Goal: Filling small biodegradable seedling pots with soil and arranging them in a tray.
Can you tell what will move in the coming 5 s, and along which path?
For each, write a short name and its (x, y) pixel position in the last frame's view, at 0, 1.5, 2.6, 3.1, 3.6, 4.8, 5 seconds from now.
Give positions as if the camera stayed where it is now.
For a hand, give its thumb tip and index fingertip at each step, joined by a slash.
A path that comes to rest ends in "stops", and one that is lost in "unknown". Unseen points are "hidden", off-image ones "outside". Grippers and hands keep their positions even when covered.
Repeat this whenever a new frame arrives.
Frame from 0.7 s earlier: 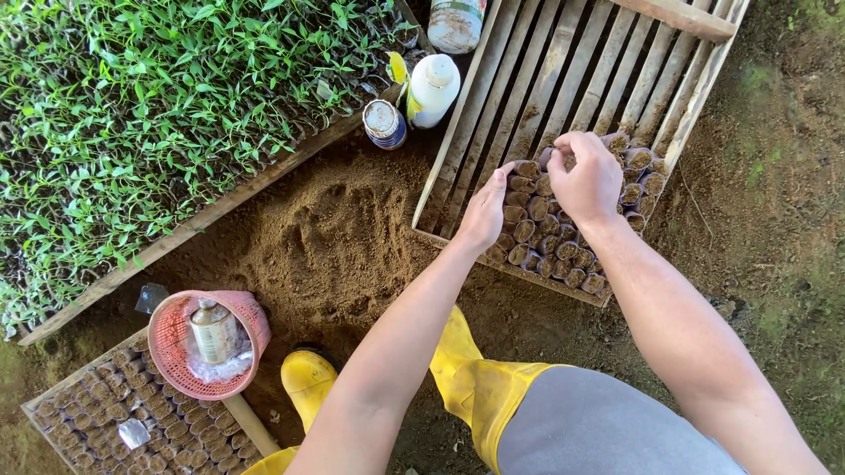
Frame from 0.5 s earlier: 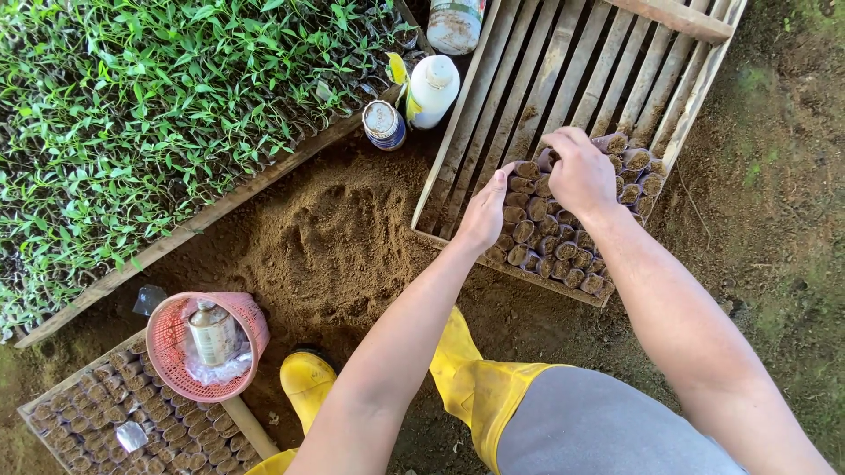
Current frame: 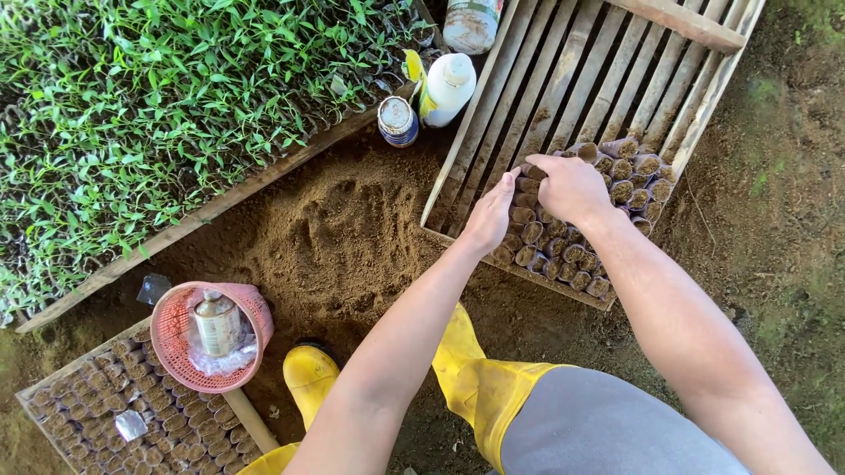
left hand: (507, 172)/(521, 170) (199, 302)/(188, 300) (253, 273)/(269, 272) (266, 266)/(267, 265) (267, 263)/(269, 266) (274, 264)/(272, 265) (266, 263)/(272, 263)
right hand: (550, 180)/(525, 161) (211, 312)/(217, 308) (275, 261)/(272, 264) (275, 278)/(272, 257) (292, 263)/(281, 252) (301, 269)/(303, 266) (300, 265)/(305, 264)

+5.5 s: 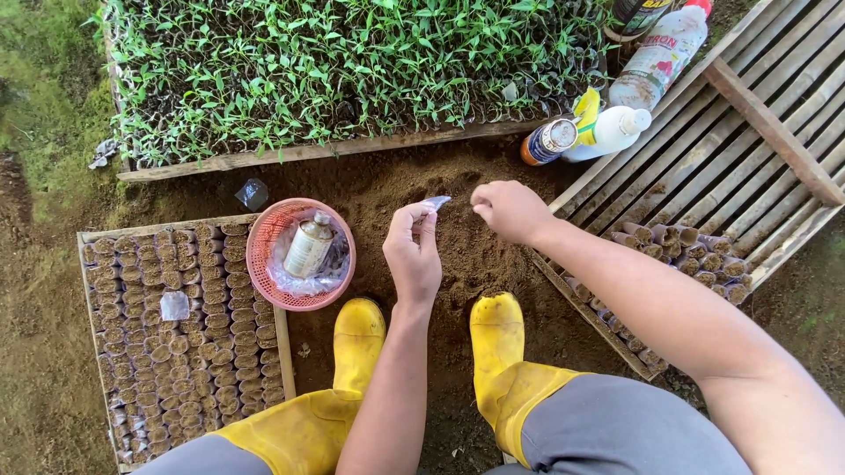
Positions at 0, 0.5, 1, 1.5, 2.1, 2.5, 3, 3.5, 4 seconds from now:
small translucent seedling bag: (434, 205) (437, 210) (437, 219) (440, 223) (440, 224) (439, 225) (439, 226) (440, 225) (462, 241)
left hand: (429, 211)/(430, 213) (440, 223)/(440, 209) (460, 255)/(448, 225) (469, 259)/(453, 230) (453, 262)/(450, 228) (457, 262)/(449, 231) (460, 259)/(447, 228) (469, 261)/(453, 234) (498, 278)/(482, 254)
right hand: (475, 206)/(474, 208) (444, 275)/(451, 236) (473, 222)/(457, 219) (473, 211)/(448, 210) (480, 239)/(472, 238) (467, 209)/(453, 208) (480, 255)/(475, 256) (456, 225)/(446, 213) (478, 235)/(458, 235)

